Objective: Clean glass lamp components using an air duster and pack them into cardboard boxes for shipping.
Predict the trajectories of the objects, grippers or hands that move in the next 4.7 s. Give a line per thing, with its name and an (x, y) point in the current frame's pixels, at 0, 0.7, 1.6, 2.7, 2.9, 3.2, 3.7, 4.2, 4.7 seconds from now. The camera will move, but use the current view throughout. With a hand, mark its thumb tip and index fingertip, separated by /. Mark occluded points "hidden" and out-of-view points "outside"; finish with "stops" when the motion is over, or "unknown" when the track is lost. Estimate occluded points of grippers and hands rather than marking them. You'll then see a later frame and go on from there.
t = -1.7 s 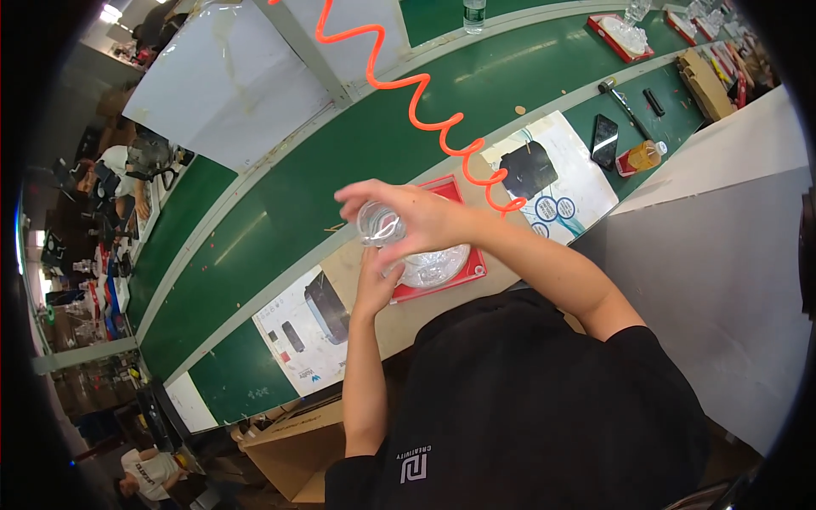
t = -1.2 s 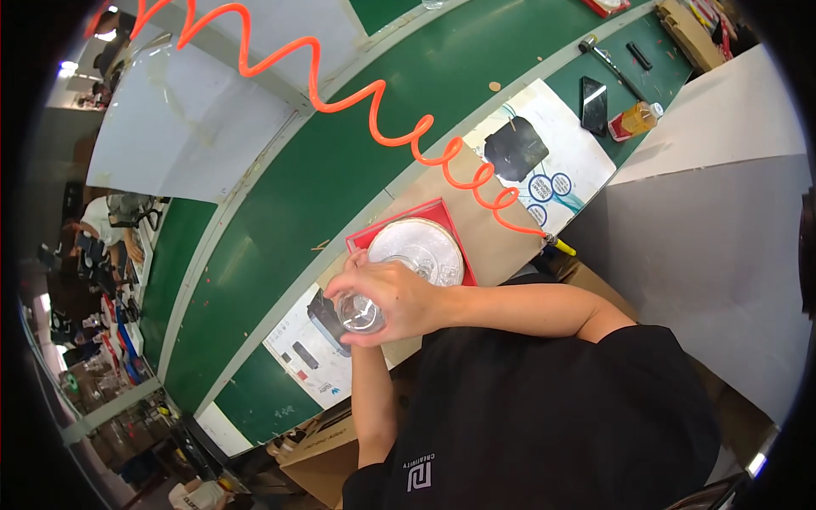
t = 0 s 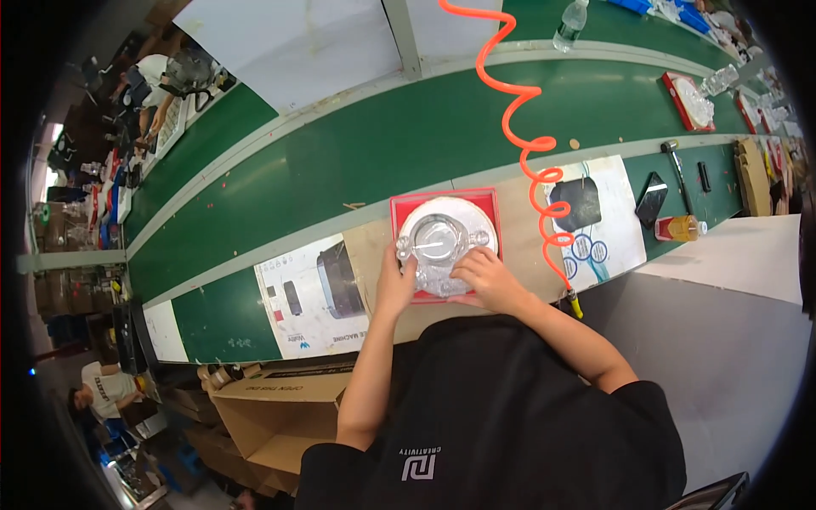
left hand: (409, 254)/(396, 239) (428, 268)/(393, 242) (426, 270)/(396, 240) (403, 299)/(381, 271) (414, 319)/(407, 295) (414, 315)/(410, 296) (435, 328)/(432, 309) stops
right hand: (458, 298)/(458, 275) (449, 296)/(447, 283) (448, 299)/(446, 284) (509, 267)/(513, 251) (517, 283)/(519, 278) (504, 284)/(508, 278) (506, 272)/(509, 270) (508, 275)/(509, 272) (526, 273)/(529, 275)

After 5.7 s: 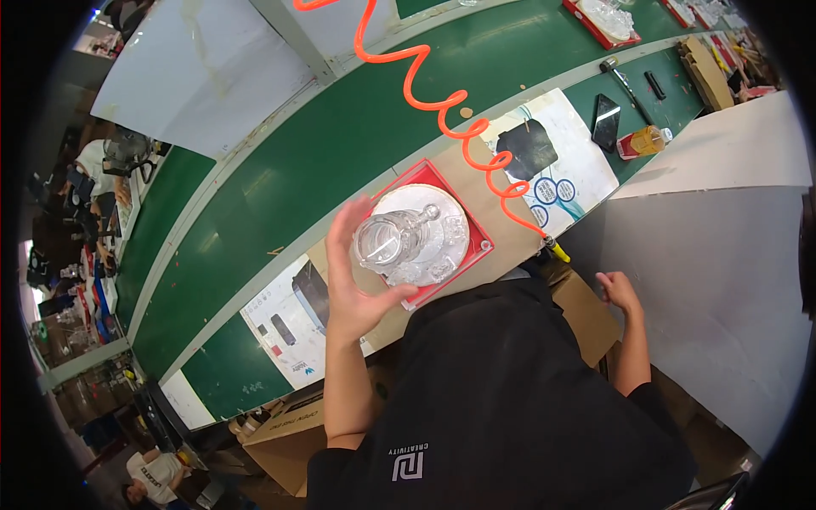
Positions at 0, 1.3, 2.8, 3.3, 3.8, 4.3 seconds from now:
glass lamp on red square base: (413, 237) (284, 507) (344, 402) (337, 417) stops
left hand: (408, 264)/(348, 204) outside (318, 420)/(305, 433) (325, 420)/(318, 421) (315, 403)/(309, 395) (293, 410)/(308, 407)
right hand: (602, 281)/(603, 283) (373, 419)/(340, 417) (389, 405)/(371, 399) (432, 290)/(425, 279) (476, 275)/(474, 265) (495, 258)/(495, 253)

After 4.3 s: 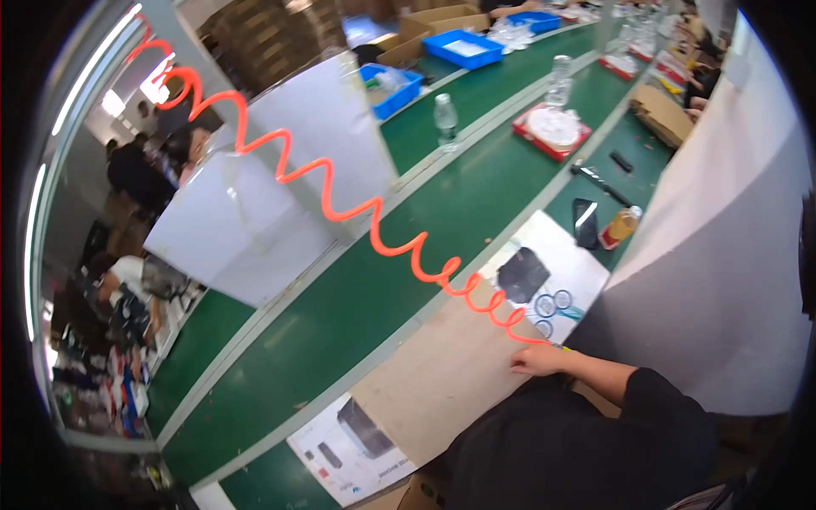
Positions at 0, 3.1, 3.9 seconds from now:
glass lamp on red square base: (555, 120) (430, 279) (407, 378)
left hand: outside (450, 476)/(445, 473) (437, 372)/(391, 358)
right hand: (513, 372)/(513, 368) (418, 190)/(419, 176) (430, 336)/(406, 313)

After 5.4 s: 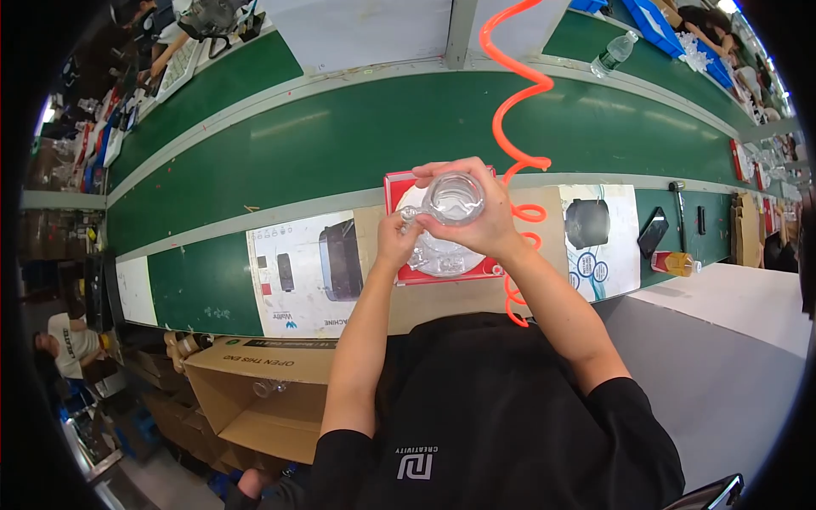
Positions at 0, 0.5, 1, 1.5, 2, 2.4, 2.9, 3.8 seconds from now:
left hand: (422, 221)/(422, 226) (425, 228)/(419, 231) (417, 224)/(410, 211) (429, 242)/(421, 232) (430, 239)/(420, 231) (429, 240)/(416, 227) (423, 240)/(413, 229) (413, 234)/(407, 217)
right hand: (419, 221)/(437, 174) (437, 223)/(449, 173) (484, 251)/(517, 200) (454, 267)/(450, 246) (455, 265)/(451, 242) (463, 245)/(470, 219) (462, 272)/(463, 246) (500, 308)/(498, 299)

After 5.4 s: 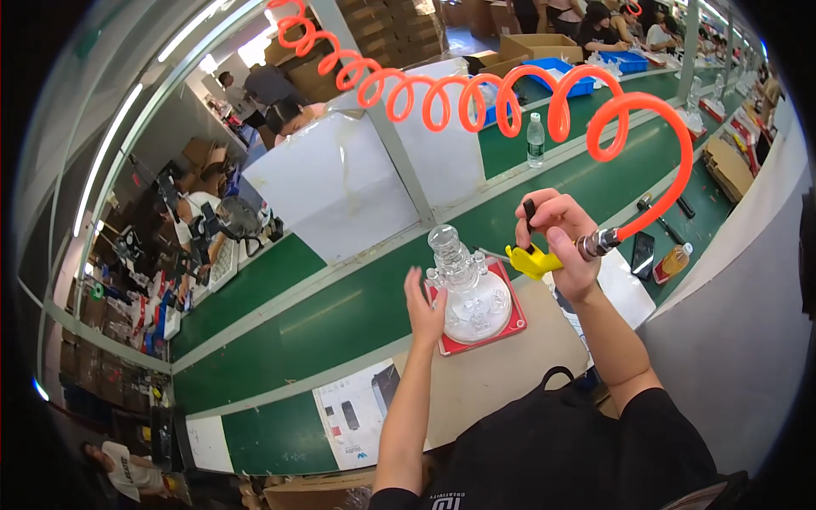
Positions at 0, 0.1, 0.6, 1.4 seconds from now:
yellow air duster gun with orange coiled hose: (535, 260) (522, 265) (525, 293) (500, 313)
left hand: (452, 294)/(427, 276) (456, 262)/(426, 235) (450, 285)/(424, 260) (465, 361)/(461, 341)
right hand: (547, 235)/(536, 221) (544, 237)/(532, 224) (537, 252)/(528, 249) (501, 281)/(497, 275)

